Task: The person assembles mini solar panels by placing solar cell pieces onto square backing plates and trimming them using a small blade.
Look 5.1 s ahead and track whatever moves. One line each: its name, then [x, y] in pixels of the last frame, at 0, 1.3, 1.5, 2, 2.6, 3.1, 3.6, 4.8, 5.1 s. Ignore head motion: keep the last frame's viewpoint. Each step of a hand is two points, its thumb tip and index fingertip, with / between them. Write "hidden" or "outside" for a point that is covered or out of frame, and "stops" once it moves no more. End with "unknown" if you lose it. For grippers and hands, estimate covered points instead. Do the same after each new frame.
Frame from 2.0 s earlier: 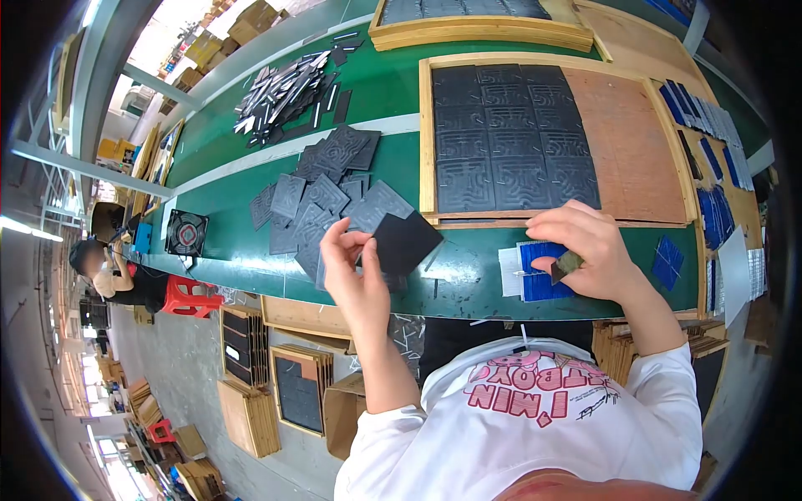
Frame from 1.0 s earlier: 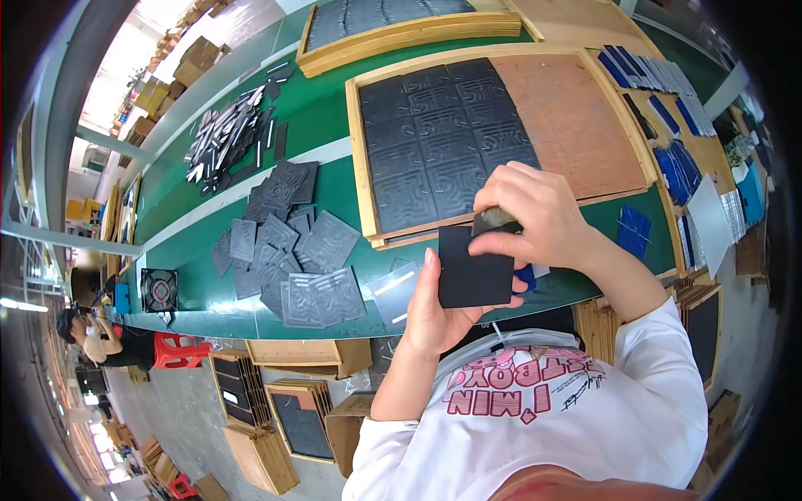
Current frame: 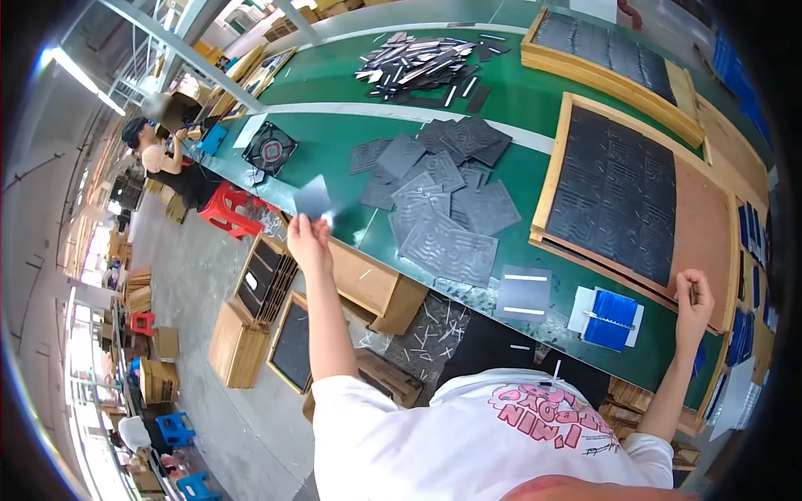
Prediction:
small blade with taped handle: [693, 294] [687, 296] [679, 299] [669, 310] [649, 309] [638, 314] hidden hidden [584, 381]
black square backing plate with tape strips: [524, 294] [524, 294] [524, 294] [526, 291] [530, 295] [552, 251] [593, 307] [612, 314] [606, 279]
left hand: [300, 215]/[300, 211] [419, 278]/[400, 197] [463, 278]/[450, 207] [505, 312]/[536, 262] [518, 314]/[548, 267] [536, 260]/[546, 248] [570, 317]/[574, 294] [605, 270]/[632, 299] [589, 239]/[620, 242]
right hand: [681, 276]/[681, 283] [675, 277]/[679, 283] [666, 280]/[671, 285] [654, 292]/[661, 293] [630, 293]/[639, 293] [614, 304]/[627, 294] [616, 332]/[616, 332] [614, 332]/[633, 315] [585, 375]/[593, 359]

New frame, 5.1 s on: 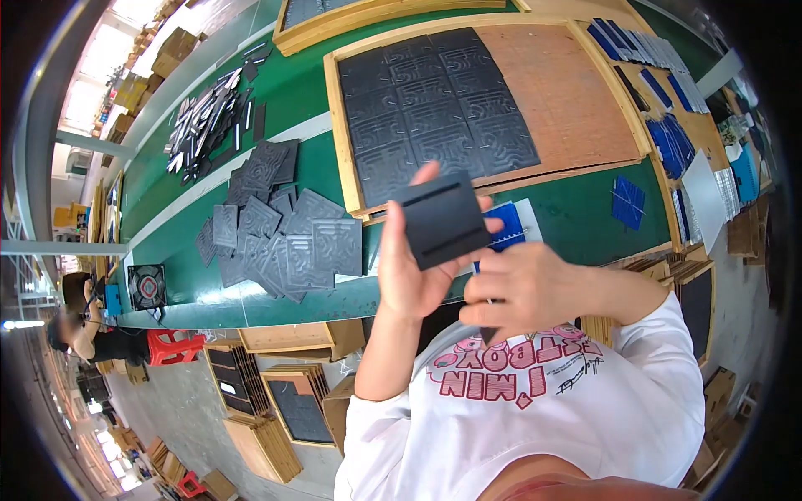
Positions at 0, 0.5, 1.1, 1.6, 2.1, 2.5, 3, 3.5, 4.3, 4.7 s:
small blade with taped handle: [489, 332] [527, 258] [539, 255] [524, 218] [520, 218] [518, 218] stops
black square backing plate with tape strips: [442, 219] [434, 205] [428, 194] [462, 201] [462, 197] stops
blue striped solar cell piece: [501, 233] [501, 233] [498, 240] [482, 200] [481, 197] [479, 196] [468, 200] stops
left hand: [386, 201]/[434, 171] [452, 251]/[406, 156] [456, 233]/[404, 156] [479, 238]/[436, 153] [478, 237]/[434, 154] [476, 239]/[435, 153] [490, 237]/[440, 153] stops
right hand: [489, 322]/[481, 307] [508, 270]/[496, 224] [519, 270]/[501, 222] [502, 229]/[482, 171] [505, 217]/[480, 170] [505, 215]/[478, 171] [496, 224]/[471, 167] stops

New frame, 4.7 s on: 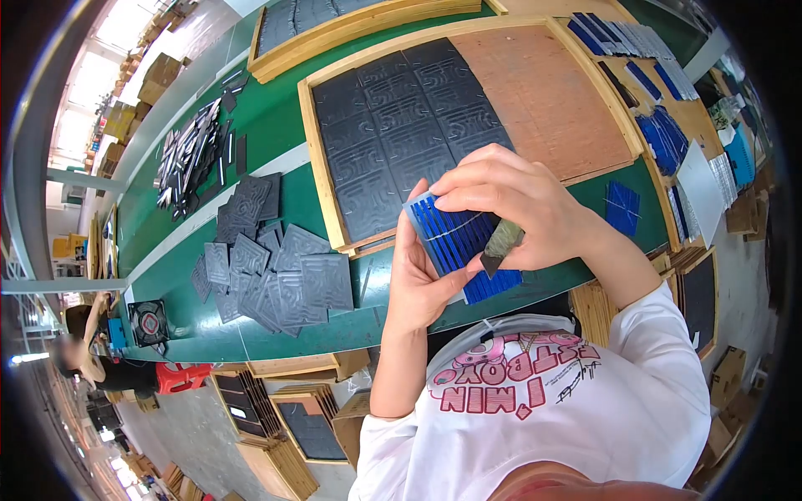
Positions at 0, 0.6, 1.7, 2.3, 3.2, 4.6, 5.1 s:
small blade with taped handle: [501, 245] [503, 241] [501, 194] [496, 188] [526, 170] [501, 51] [486, 80]
black square backing plate with tape strips: [450, 230] [452, 226] [456, 219] [458, 218] [457, 203] [482, 43] [479, 48]
blue striped solar cell piece: [454, 230] [456, 226] [457, 218] [459, 217] [458, 203] hidden hidden
right hand: [482, 256]/[446, 204] [488, 248]/[451, 199] [478, 219]/[460, 161] [472, 226]/[459, 161] [493, 190]/[478, 155] [499, 62]/[475, 10] [486, 93]/[466, 36]

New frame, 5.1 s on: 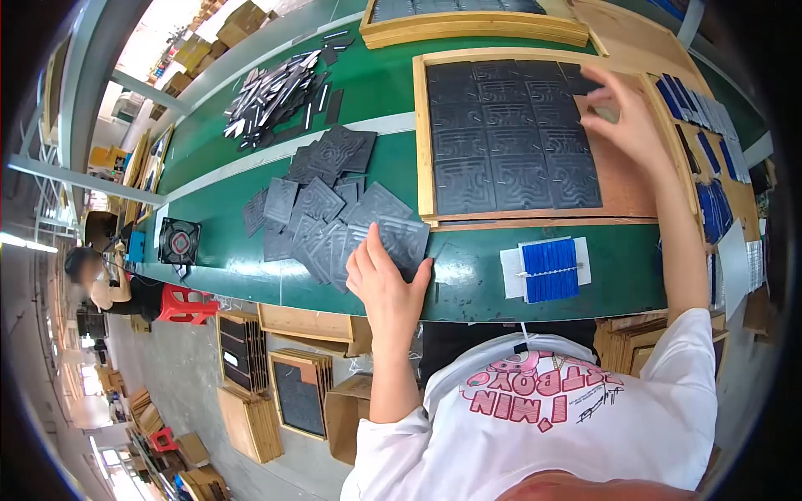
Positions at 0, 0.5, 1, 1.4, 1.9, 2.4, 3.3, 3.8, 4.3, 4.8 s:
small blade with taped handle: [591, 110] [541, 237] [536, 339] [558, 316] [579, 291] [581, 291] [580, 249] [580, 248] stops
black square backing plate with tape strips: [401, 247] [521, 277] [524, 252] [531, 255] [511, 217] [505, 210] [529, 220] [535, 221] stops
blue striped solar cell piece: [550, 269] [550, 269] [550, 269] [550, 269] [550, 269] [564, 265] [560, 216] stops
left hand: [420, 266]/[371, 227] [480, 258]/[535, 244] [485, 224]/[535, 218] [497, 221]/[538, 209] [501, 241]/[494, 175] [524, 253]/[485, 173] [533, 263]/[509, 175] [540, 264]/[512, 175] [550, 266]/[516, 176] [554, 265]/[517, 176]
right hand: [589, 121]/[585, 67] [528, 256]/[544, 232] [530, 325]/[541, 304] [536, 319]/[544, 296] [560, 298]/[557, 254] [561, 302]/[558, 253] [564, 251]/[551, 196] stops

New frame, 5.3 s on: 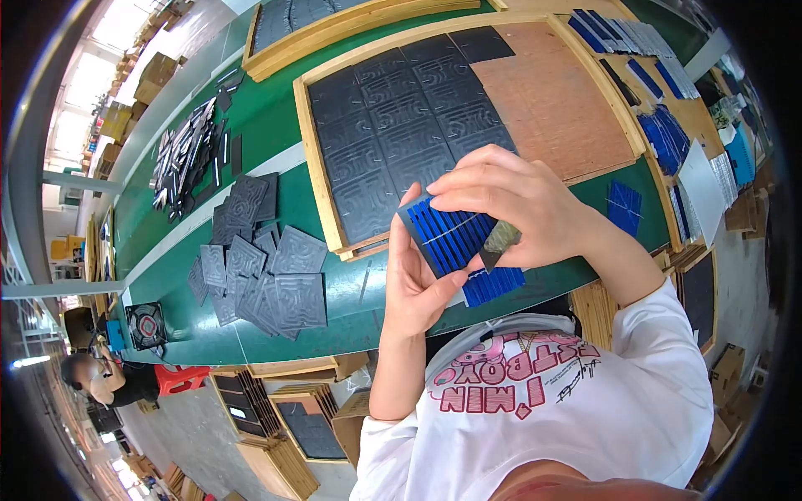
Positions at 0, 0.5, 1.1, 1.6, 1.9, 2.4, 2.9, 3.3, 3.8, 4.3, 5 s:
small blade with taped handle: [499, 243] [504, 211] [499, 210] [498, 209] [493, 223] [485, 229] [490, 218] [502, 181] [518, 174] [517, 182] [519, 57]
black square backing plate with tape strips: [445, 232] [433, 218] [431, 218] [431, 219] [435, 216] [435, 212] [439, 211] [444, 217] [448, 207] [471, 171] [494, 67]
blue striped solar cell piece: [450, 232] [435, 218] [433, 217] [433, 217] [435, 214] [435, 210] [440, 210] [447, 215] [450, 205] [477, 170] hidden
left hand: [471, 277]/[413, 187] [442, 238]/[399, 190] unknown
right hand: [480, 257]/[443, 203] [472, 233]/[460, 204] [468, 231]/[453, 205] [468, 232]/[451, 197] [464, 242]/[442, 178] [458, 243]/[442, 177] [457, 231]/[448, 152] [474, 207]/[465, 156] [485, 186]/[474, 157] [490, 224]/[447, 114] [516, 79]/[489, 18]

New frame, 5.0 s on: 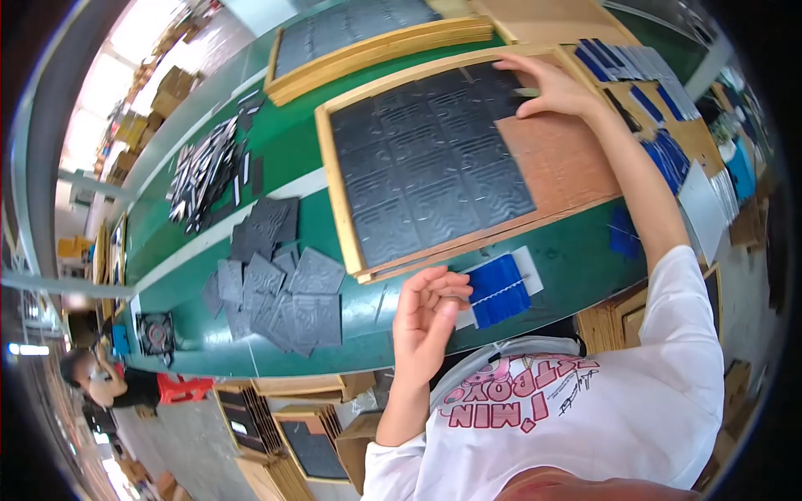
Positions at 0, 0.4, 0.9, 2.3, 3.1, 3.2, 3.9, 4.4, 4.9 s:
small blade with taped handle: [526, 91] [558, 169] [469, 292] [523, 306] [514, 285] stops
black square backing plate with tape strips: [316, 319] [316, 318] [434, 330] [427, 266] [452, 271] [451, 271] [451, 270] [461, 275] [461, 275]
blue striped solar cell piece: [497, 291] [497, 291] [497, 291] [494, 293] [472, 273] [469, 272] stops
left hand: [446, 301]/[438, 267] [343, 327]/[287, 312] [405, 357]/[426, 281] [449, 311]/[394, 226] [476, 310]/[420, 230] [473, 312]/[418, 229] [475, 311]/[420, 228] [483, 313]/[426, 228] [487, 313]/[430, 226]
right hand: [523, 113]/[499, 54] [533, 180]/[515, 122] [458, 318]/[462, 284] [512, 314]/[490, 278] [490, 304]/[463, 249] [487, 301]/[456, 249] [487, 298]/[458, 249] [490, 305]/[461, 253] [495, 299]/[461, 253]

